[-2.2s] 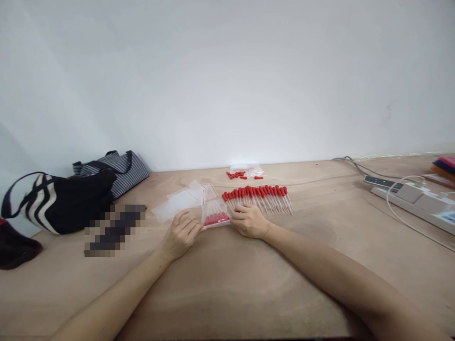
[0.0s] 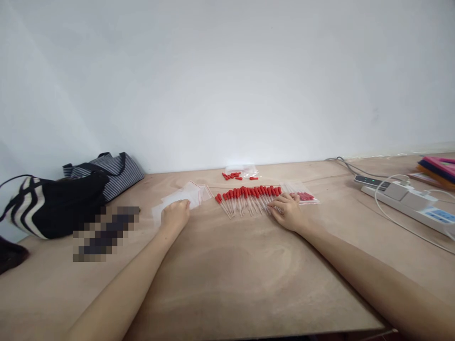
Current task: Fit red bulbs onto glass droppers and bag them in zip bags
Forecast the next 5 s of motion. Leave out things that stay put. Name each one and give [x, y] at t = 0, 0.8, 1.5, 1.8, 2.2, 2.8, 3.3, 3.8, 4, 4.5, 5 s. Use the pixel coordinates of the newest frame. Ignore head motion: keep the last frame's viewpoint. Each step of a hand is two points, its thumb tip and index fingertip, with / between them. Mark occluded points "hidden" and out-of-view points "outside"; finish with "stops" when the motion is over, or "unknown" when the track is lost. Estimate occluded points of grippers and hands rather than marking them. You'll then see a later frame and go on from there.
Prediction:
clear zip bag: [174, 201] [212, 233] [219, 236] [219, 237] [217, 236] [220, 233] [224, 233] [223, 232] [224, 232] [229, 234] [241, 233]
glass dropper with red bulb: hidden hidden hidden hidden hidden hidden hidden hidden [251, 191] [264, 211] [243, 233]
left hand: [189, 205]/[190, 208] [224, 240]/[221, 243] [241, 246]/[241, 223] [241, 247]/[245, 227] [241, 247]/[240, 226] [232, 243]/[232, 218] [232, 244]/[232, 220] [232, 245]/[232, 221] [231, 245]/[233, 221] [237, 245]/[239, 220] [252, 243]/[253, 219]
right hand: [271, 208]/[269, 209] [268, 212]/[266, 213] [251, 236]/[245, 234] [252, 237]/[245, 238] [254, 242]/[241, 241] [250, 262]/[232, 237] [252, 200]/[253, 201] [247, 195]/[246, 189] [249, 190]/[248, 186] [268, 207]/[273, 205] [257, 231]/[255, 230]

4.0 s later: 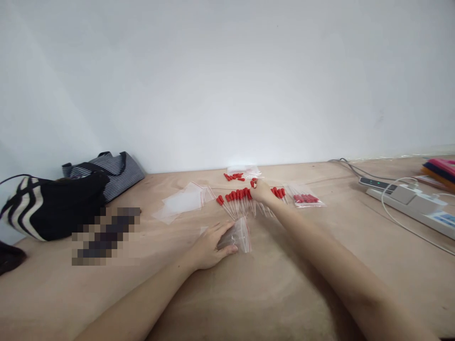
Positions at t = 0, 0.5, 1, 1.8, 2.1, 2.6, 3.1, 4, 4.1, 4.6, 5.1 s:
clear zip bag: [227, 235] [233, 237] [246, 236] stops
glass dropper with red bulb: [255, 192] [270, 213] [249, 237] stops
glass dropper with red bulb: hidden hidden hidden hidden hidden hidden [279, 205] [267, 226] [264, 229] [248, 235] [247, 234]
left hand: [236, 248]/[236, 223] [242, 249]/[243, 222] [257, 247]/[257, 222] [237, 251]/[243, 235] stops
right hand: [253, 191]/[251, 187] [273, 210]/[278, 208] [262, 235]/[260, 233] [266, 206]/[264, 207] [258, 202]/[260, 203] [259, 202]/[260, 199] [273, 204]/[278, 188] [271, 224]/[276, 221] [271, 229]/[273, 226] [263, 233]/[263, 234] [272, 190]/[271, 188]

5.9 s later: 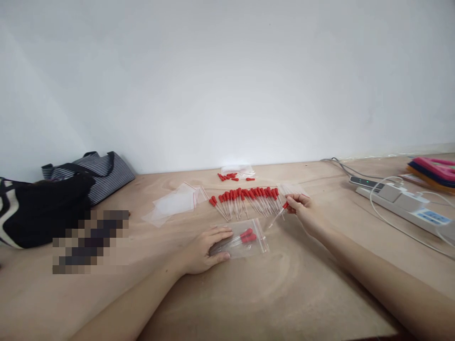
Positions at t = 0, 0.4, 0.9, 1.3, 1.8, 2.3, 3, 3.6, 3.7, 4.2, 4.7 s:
glass dropper with red bulb: [277, 216] [273, 222] [247, 244] [242, 245] [242, 245] [242, 245] [242, 245] [242, 245] [242, 245] hidden hidden
glass dropper with red bulb: hidden hidden hidden hidden [278, 202] [278, 218] [266, 231] [250, 241] [248, 242] [242, 245] [239, 246]
right hand: [286, 196]/[284, 198] [281, 206]/[280, 209] [262, 238]/[262, 232] [261, 224]/[264, 223] [269, 195]/[273, 196] [284, 195]/[287, 196] [276, 214]/[279, 216] [260, 239]/[259, 236] [258, 238]/[258, 236] [255, 236]/[256, 239] [252, 251]/[255, 251]

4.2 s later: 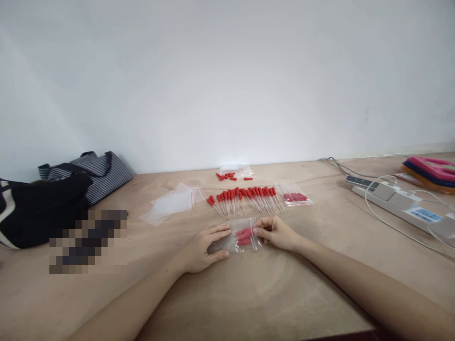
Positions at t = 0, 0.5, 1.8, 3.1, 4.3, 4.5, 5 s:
clear zip bag: [235, 236] [233, 236] [232, 235] [235, 238] [234, 236] [235, 237] [221, 244]
glass dropper with red bulb: hidden hidden [278, 201] [248, 223] [236, 228] [236, 228] hidden
left hand: [228, 254]/[233, 232] [228, 254]/[233, 231] [221, 245]/[228, 231] [226, 248]/[232, 234] [226, 247]/[231, 229] [226, 248]/[232, 229] [205, 250]/[217, 235]
right hand: [252, 235]/[254, 238] [249, 250]/[252, 250] [275, 199]/[274, 197] [258, 216]/[262, 214] [245, 225]/[250, 235] [246, 222]/[253, 233] [250, 235]/[241, 226]

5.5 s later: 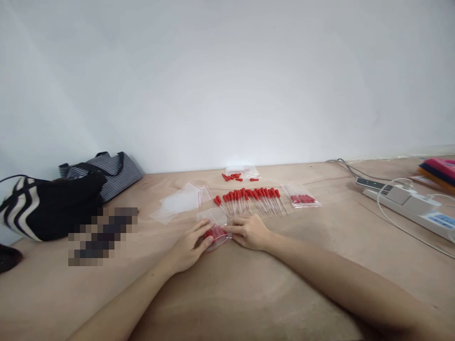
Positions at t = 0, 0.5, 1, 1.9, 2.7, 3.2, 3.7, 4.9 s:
clear zip bag: [215, 230] [211, 223] [209, 219] stops
left hand: [211, 236]/[214, 222] [210, 237]/[212, 222] [205, 234]/[214, 225] [196, 238]/[205, 236] [203, 233]/[208, 234] [212, 233]/[215, 232] [211, 232]/[212, 235] [195, 233]/[204, 231]
right hand: [231, 235]/[222, 231] [219, 236]/[219, 226] [215, 231]/[217, 227] [229, 229]/[231, 230] [223, 227]/[225, 228] [221, 230]/[223, 232] [222, 230]/[222, 232] [223, 224]/[223, 226]

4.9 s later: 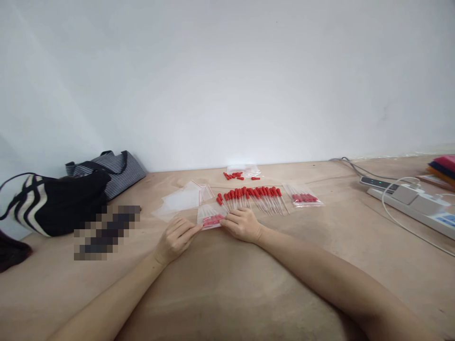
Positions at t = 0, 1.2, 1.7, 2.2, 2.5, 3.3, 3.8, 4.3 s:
clear zip bag: [210, 216] [208, 212] [207, 214] [208, 215] [210, 213] [210, 224] [247, 197] [301, 193]
glass dropper with red bulb: [223, 206] [223, 206] [223, 206] [223, 206] [223, 206] [223, 206] [223, 206] [228, 225]
left hand: [196, 231]/[204, 229] [207, 228]/[212, 227] [206, 229]/[211, 229] [198, 227]/[202, 228] [196, 227]/[200, 227] [191, 221]/[197, 209] [197, 218]/[197, 209] [211, 217]/[219, 213]
right hand: [223, 222]/[223, 225] [216, 224]/[219, 225] [217, 225]/[220, 227] [221, 221]/[226, 225] [224, 219]/[226, 221] [225, 225]/[217, 222] [260, 195]/[260, 191] [313, 197]/[306, 192]

